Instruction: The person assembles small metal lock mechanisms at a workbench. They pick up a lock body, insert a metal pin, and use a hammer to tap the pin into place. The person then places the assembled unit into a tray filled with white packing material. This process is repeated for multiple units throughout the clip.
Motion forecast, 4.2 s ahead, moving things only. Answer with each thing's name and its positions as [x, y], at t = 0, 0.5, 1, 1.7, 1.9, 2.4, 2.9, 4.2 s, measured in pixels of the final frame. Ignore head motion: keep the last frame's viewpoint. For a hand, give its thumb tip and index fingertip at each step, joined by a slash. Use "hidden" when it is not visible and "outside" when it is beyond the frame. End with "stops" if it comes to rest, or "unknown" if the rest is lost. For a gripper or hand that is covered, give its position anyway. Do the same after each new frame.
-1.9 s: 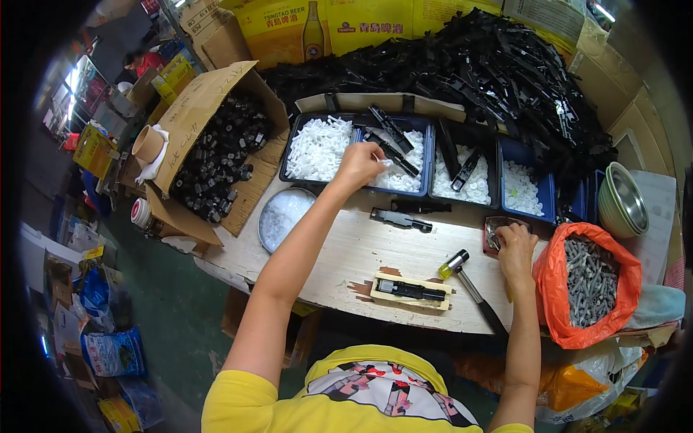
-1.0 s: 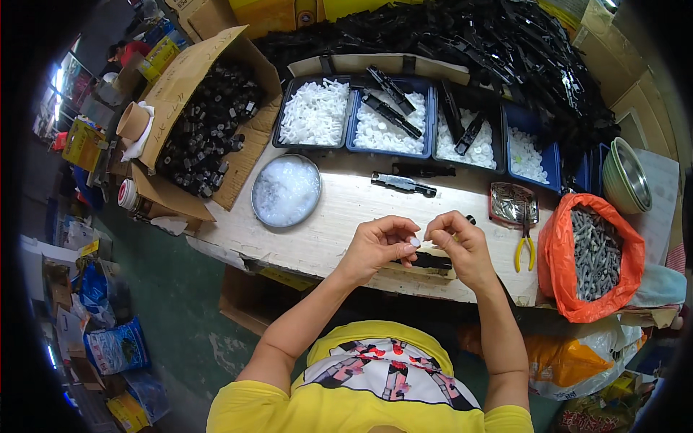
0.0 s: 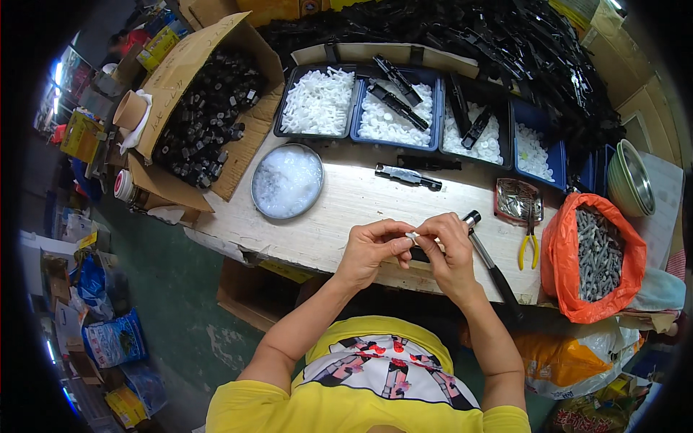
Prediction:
small round white plastic piece: hidden hidden hidden hidden hidden [461, 199] [435, 250] [416, 250]
left hand: [408, 242]/[413, 229] [401, 250]/[404, 233] [410, 250]/[411, 238] [447, 143]/[450, 142] [444, 140]/[449, 142] [461, 195]/[460, 199] [431, 252]/[438, 248] [409, 263]/[414, 247]
right hand: [418, 239]/[421, 236] [416, 249]/[417, 246] [450, 231]/[451, 226] [513, 199]/[513, 198] [512, 201]/[512, 198] [482, 215]/[483, 216] [455, 246]/[458, 246] [432, 263]/[426, 255]

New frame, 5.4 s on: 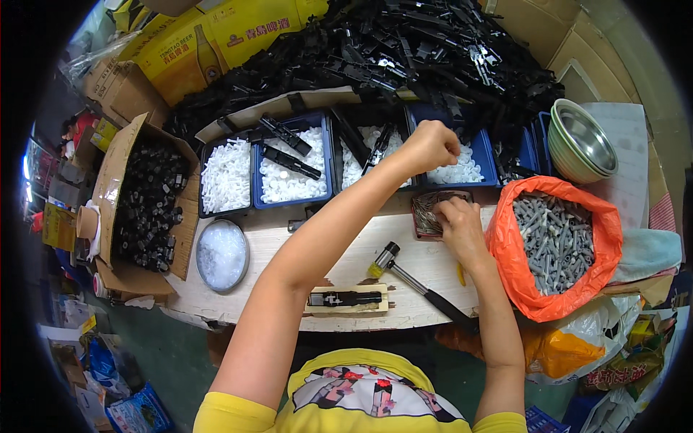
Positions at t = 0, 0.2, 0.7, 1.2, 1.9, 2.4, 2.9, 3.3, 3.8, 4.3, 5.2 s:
small white plastic piece: hidden [432, 186] [354, 282] [350, 285] [339, 292] hidden hidden hidden hidden hidden hidden
left hand: [451, 165]/[455, 154] [426, 189]/[429, 183] [347, 285]/[347, 278] [345, 290]/[344, 283] [329, 292]/[334, 284] [343, 303]/[341, 298] [349, 300]/[345, 292] [290, 236]/[278, 220] [251, 170]/[255, 158] [249, 164]/[249, 160] [224, 163]/[221, 150]
right hand: [443, 218]/[436, 211] [448, 217]/[449, 208] [369, 262]/[368, 254] [354, 277]/[352, 269] [360, 297]/[358, 294] [358, 301]/[357, 299] [472, 245]/[473, 239] [553, 253]/[563, 231] [559, 244]/[563, 234] [560, 239]/[565, 230] [559, 236]/[564, 228]

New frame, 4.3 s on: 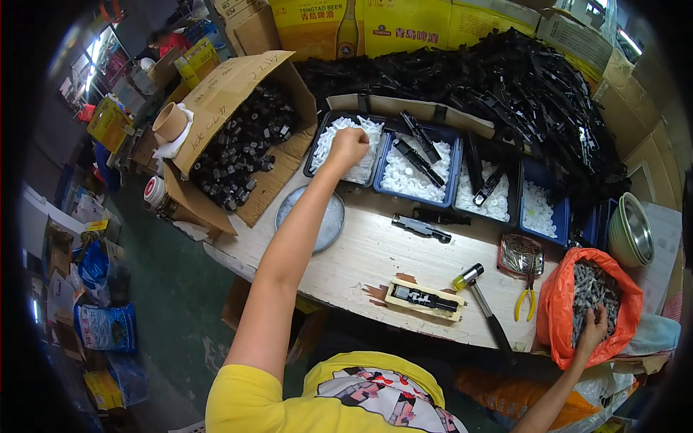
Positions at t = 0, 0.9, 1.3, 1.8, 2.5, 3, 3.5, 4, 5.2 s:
slim white plastic peg: hidden [354, 128] [355, 121] [363, 134] [323, 173] [286, 211] [287, 213] [390, 262] [413, 293]
grey plastic bar: hidden hidden hidden hidden hidden hidden [541, 284] [462, 293] [422, 296]
left hand: [366, 147]/[367, 143] [352, 135]/[353, 122] [346, 129]/[346, 116] [360, 136]/[362, 127] [324, 173]/[326, 170] [282, 221]/[286, 218] [284, 220]/[286, 214] [389, 262]/[392, 257] [412, 284]/[414, 280]
right hand: [590, 312]/[596, 305] [590, 308]/[596, 303] [589, 308]/[596, 302] [588, 309]/[594, 302] [598, 311]/[603, 307] [573, 292]/[577, 284] [539, 295]/[542, 286] [455, 297]/[461, 290] [428, 305]/[431, 294]

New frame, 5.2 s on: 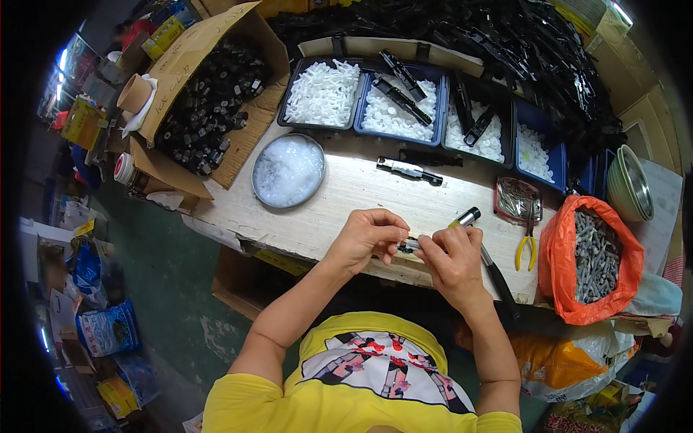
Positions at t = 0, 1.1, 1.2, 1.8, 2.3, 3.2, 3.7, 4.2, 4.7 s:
hammer with yellow tip and black handle: [488, 262] [488, 262] [488, 262] [488, 262] [488, 262] [488, 262] [491, 257] [488, 293] [467, 268]
black and silver lock cover plate: [409, 171] [409, 171] [409, 171] [409, 171] [406, 170] [409, 243] [423, 246] stops
grey plastic bar: [416, 245] [438, 253] [438, 253] [436, 253] hidden hidden hidden hidden hidden
left hand: [404, 231]/[405, 228] [416, 254]/[420, 236] [416, 254]/[420, 237] [413, 255]/[417, 252] [414, 257]/[419, 253] [395, 256]/[396, 233] [389, 254]/[423, 252] [398, 255]/[423, 253] [391, 244]/[415, 211]
right hand: [422, 254]/[425, 241] [450, 258]/[454, 257] [450, 258]/[454, 257] [446, 253]/[457, 257] [411, 184]/[414, 172] [425, 261]/[424, 239] [485, 253]/[487, 239] [470, 280]/[478, 273] [452, 261]/[454, 243]

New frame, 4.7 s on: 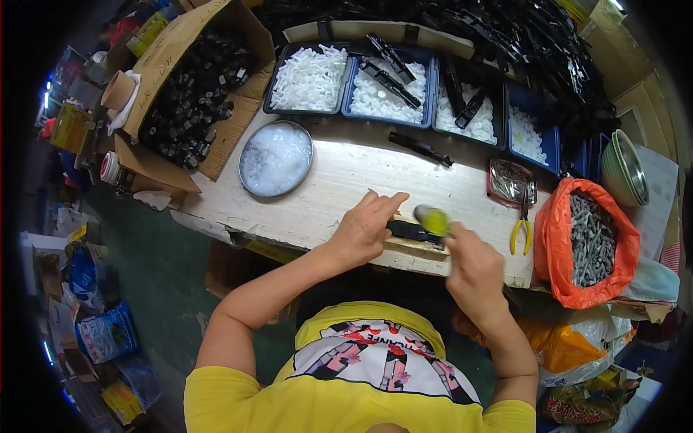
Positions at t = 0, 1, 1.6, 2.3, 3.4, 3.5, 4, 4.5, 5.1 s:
hammer with yellow tip and black handle: [463, 251] [483, 236] stops
yellow-handled pliers: [523, 220] [523, 220] [482, 241] [423, 258] [524, 219] stops
black metal lock body: [412, 233] [429, 232] [397, 217] [375, 240] hidden hidden hidden hidden hidden
black and silver lock cover plate: [410, 229] [423, 233] [394, 216] [377, 239] hidden hidden hidden hidden hidden
black metal lock body: [390, 84] [390, 84] [390, 84] [390, 84] [390, 84] [390, 84] [406, 110] [407, 229] [409, 230]
small black square cap: hidden hidden hidden hidden hidden hidden [208, 158] [267, 170] [334, 201]
left hand: [384, 229]/[407, 194] [409, 243]/[430, 220] [397, 224]/[401, 208] [390, 242]/[393, 239] [210, 153]/[205, 152] [209, 154]/[204, 153] [219, 162]/[214, 159] [266, 178]/[268, 168] [397, 228]/[391, 216]
right hand: [448, 245]/[449, 226] [468, 225]/[473, 216] [472, 247]/[480, 242] [415, 274]/[425, 264] [472, 157]/[469, 148] [432, 122]/[429, 113] [426, 127]/[424, 121] [436, 244]/[426, 236] [429, 246]/[423, 240]

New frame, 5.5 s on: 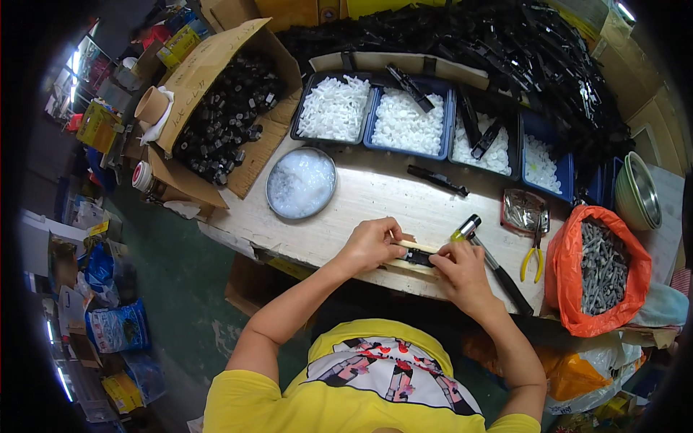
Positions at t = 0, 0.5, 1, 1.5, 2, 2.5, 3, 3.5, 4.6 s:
small white plastic piece: hidden hidden hidden [409, 169] [418, 240] [420, 239] [412, 246] hidden hidden
left hand: [403, 249]/[396, 243] [410, 129]/[396, 123] [394, 128]/[397, 126] [402, 170]/[408, 164] [416, 244]/[422, 220] [416, 248]/[422, 231] [408, 248]/[412, 234] [406, 256]/[413, 244] [491, 152]/[491, 148]
right hand: [443, 270]/[438, 261] [512, 216]/[515, 212] [518, 217]/[518, 214] [493, 224]/[494, 220] [442, 243]/[429, 234] [432, 245]/[431, 236] [427, 255]/[428, 251] [422, 258]/[422, 253] [517, 216]/[516, 213]

